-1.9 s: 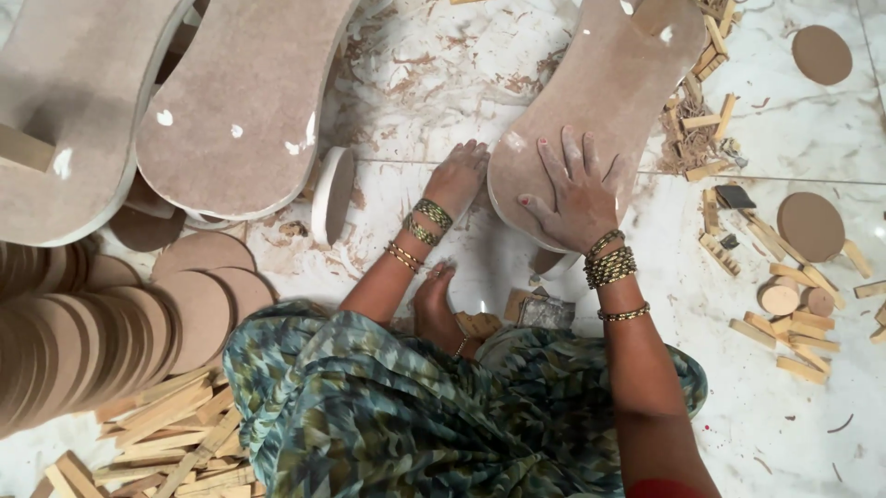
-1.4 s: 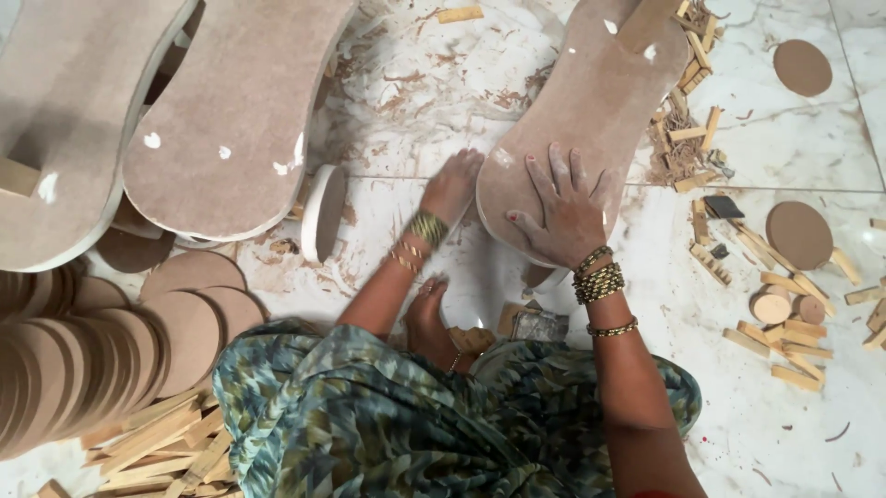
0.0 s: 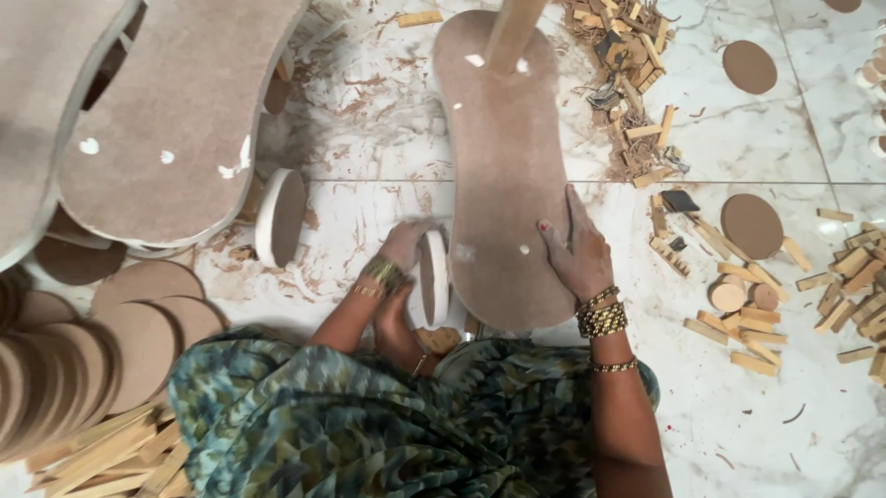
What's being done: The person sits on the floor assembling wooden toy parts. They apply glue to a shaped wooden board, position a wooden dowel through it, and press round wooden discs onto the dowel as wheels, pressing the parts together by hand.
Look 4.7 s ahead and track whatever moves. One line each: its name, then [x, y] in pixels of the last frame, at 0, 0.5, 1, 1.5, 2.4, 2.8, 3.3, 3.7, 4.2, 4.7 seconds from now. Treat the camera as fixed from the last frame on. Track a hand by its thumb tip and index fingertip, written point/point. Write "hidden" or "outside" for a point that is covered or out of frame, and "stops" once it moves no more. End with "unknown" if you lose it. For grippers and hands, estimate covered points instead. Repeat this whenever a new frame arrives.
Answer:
wooden toy scooter with brown handlebar: [507, 166] [492, 170] [494, 168] [491, 167] [478, 180] [476, 177] [475, 177] [475, 175] [471, 172] [454, 121]
small piece of sandpaper: hidden hidden [419, 238] [417, 242] [412, 251] [407, 255] [406, 250] [408, 252] hidden hidden
left hand: [416, 243]/[444, 221] [407, 256]/[432, 237] [412, 241]/[437, 231] [426, 243]/[434, 237] [401, 263]/[421, 242] [404, 275]/[416, 253] [403, 264]/[420, 244] [400, 273]/[419, 254] [405, 265]/[417, 250] [399, 230]/[397, 205]
right hand: [542, 225]/[574, 184] [538, 225]/[566, 187] [539, 221]/[565, 191] [538, 219]/[562, 192] [473, 316]/[495, 249] [472, 310]/[495, 247] [471, 308]/[495, 245] [473, 306]/[496, 244] [473, 304]/[497, 245] [442, 234]/[468, 184]

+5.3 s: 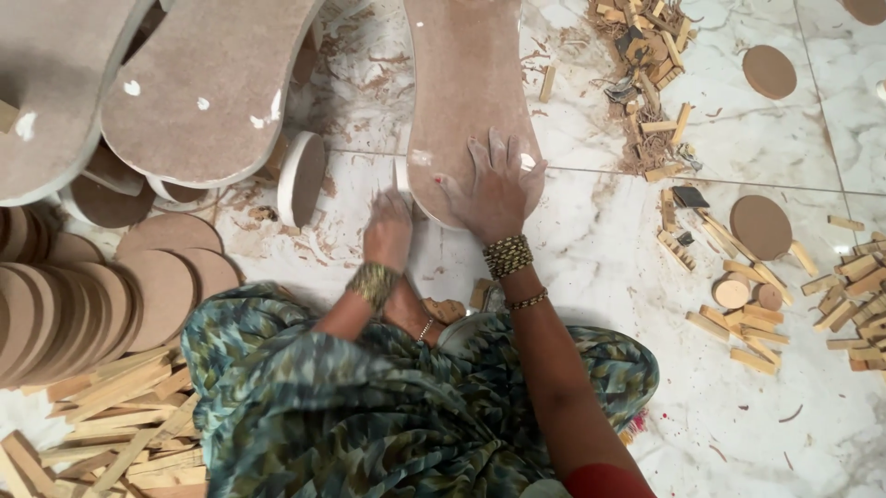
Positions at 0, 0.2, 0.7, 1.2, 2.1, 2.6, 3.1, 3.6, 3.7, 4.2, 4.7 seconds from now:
wooden toy scooter with brown handlebar: [468, 75] [465, 71] [465, 72] [466, 79] [461, 88] [459, 84] [455, 85] [454, 79] [458, 79] [453, 85] [448, 86]
small piece of sandpaper: hidden hidden hidden hidden [386, 188] [381, 182] [382, 200] [407, 276] [416, 267] [495, 266] [507, 226]
left hand: [396, 221]/[388, 190] [406, 215]/[391, 186] [410, 264]/[403, 257] [386, 197]/[396, 160] [395, 192]/[417, 178] [377, 177]/[386, 156] [380, 204]/[385, 194] [391, 287]/[410, 255] [395, 276]/[405, 252] [434, 264]/[431, 252] [411, 172]/[367, 143]
right hand: [440, 180]/[475, 141] [435, 177]/[471, 139] [439, 178]/[472, 141] [444, 180]/[477, 142] [448, 190]/[476, 146] [448, 191]/[475, 149] [443, 183]/[471, 145] [447, 180]/[471, 152] [451, 189]/[462, 167] [500, 259]/[517, 228] [494, 242]/[493, 219]

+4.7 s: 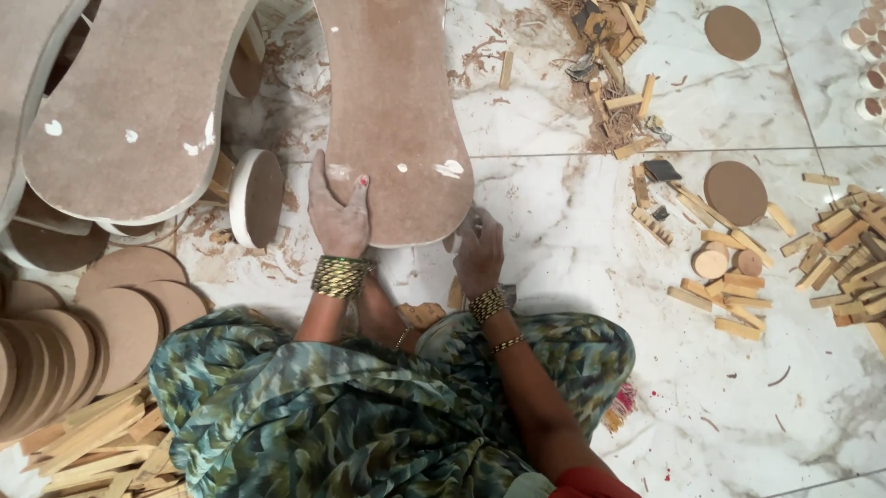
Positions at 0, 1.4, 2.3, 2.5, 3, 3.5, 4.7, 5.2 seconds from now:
wooden toy scooter with brown handlebar: [390, 86] [390, 78] [428, 117] [428, 116] [426, 117] [427, 118] stops
left hand: [365, 179]/[316, 153] [380, 140]/[317, 108] [378, 123]/[338, 123] [361, 108]/[341, 129] [376, 120]/[334, 130] stops
right hand: [464, 239]/[461, 216] [479, 167]/[472, 150] [441, 206]/[439, 192] [424, 196]/[421, 194] [448, 188]/[433, 193] [448, 218]/[447, 208] [463, 227]/[456, 210] [459, 238]/[455, 208]

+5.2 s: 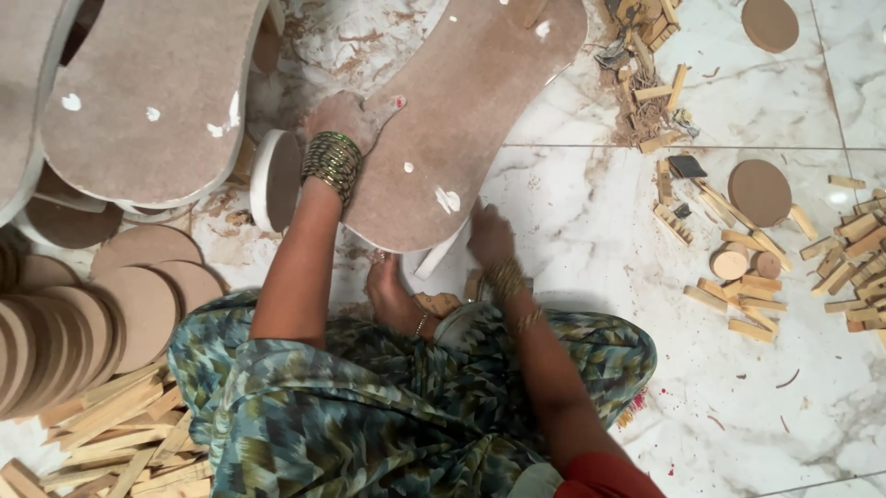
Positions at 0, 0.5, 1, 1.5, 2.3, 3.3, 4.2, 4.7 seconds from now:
right hand: [477, 228]/[475, 196] [469, 241]/[473, 208] [466, 247]/[472, 210] [465, 232]/[460, 203] [465, 232]/[468, 214] [468, 225]/[466, 198] [467, 233]/[464, 201] [466, 245]/[462, 211]

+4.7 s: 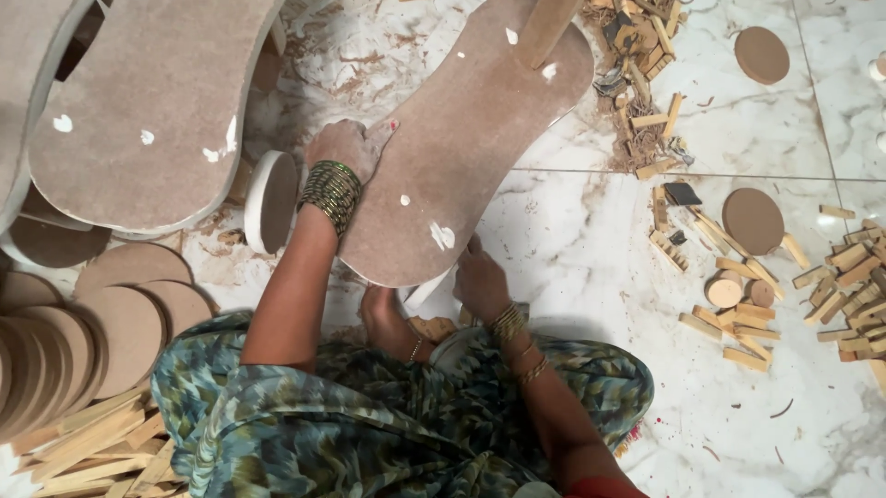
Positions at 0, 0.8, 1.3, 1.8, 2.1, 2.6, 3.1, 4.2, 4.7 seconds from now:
wooden toy scooter with brown handlebar: [458, 144] [457, 137] [455, 132] [454, 89] [463, 119] [458, 112] [440, 110] [403, 81] [396, 101]
small piece of sandpaper: [473, 243] [531, 196] [569, 97] [597, 149] [616, 184] [651, 249] [584, 222] [440, 238] [494, 186]
left hand: [394, 125]/[360, 148] [381, 198]/[331, 160] [379, 199]/[335, 155] [328, 70]/[296, 21] [381, 165]/[339, 126] [385, 103]/[304, 73] [485, 199]/[412, 166] [387, 168]/[348, 146] [446, 205]/[403, 144]
right hand: [462, 268]/[459, 234] [513, 207]/[517, 182] [561, 73]/[573, 69] [566, 95]/[555, 106] [562, 168]/[554, 175] [656, 252]/[672, 237] [564, 221]/[593, 211] [430, 267]/[457, 220] [492, 195]/[494, 177]

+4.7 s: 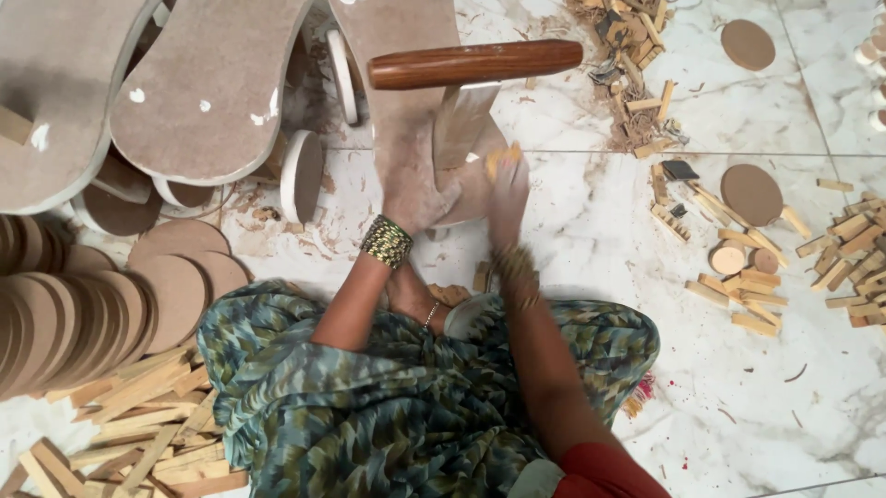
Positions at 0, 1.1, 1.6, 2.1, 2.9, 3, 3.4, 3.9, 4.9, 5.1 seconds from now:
wooden toy scooter with brown handlebar: [413, 83] [403, 88] [433, 108] [434, 107] [433, 104] [437, 107] [430, 102] stops
small piece of sandpaper: [501, 159] hidden [476, 215] [481, 203] [488, 185] [493, 201] hidden hidden [484, 211] [492, 185]
left hand: [459, 170]/[420, 115] [452, 176]/[411, 137] [454, 180]/[430, 148] [452, 180]/[427, 146] [455, 175]/[434, 148] [457, 178]/[438, 144] stops
right hand: [500, 166]/[501, 153] [489, 145]/[467, 134] [475, 219]/[497, 193] [473, 137]/[471, 118] [485, 172]/[499, 140] [492, 193]/[502, 165] [461, 123]/[476, 120] [468, 118]/[475, 116] [480, 212]/[506, 182] [483, 189]/[496, 157]

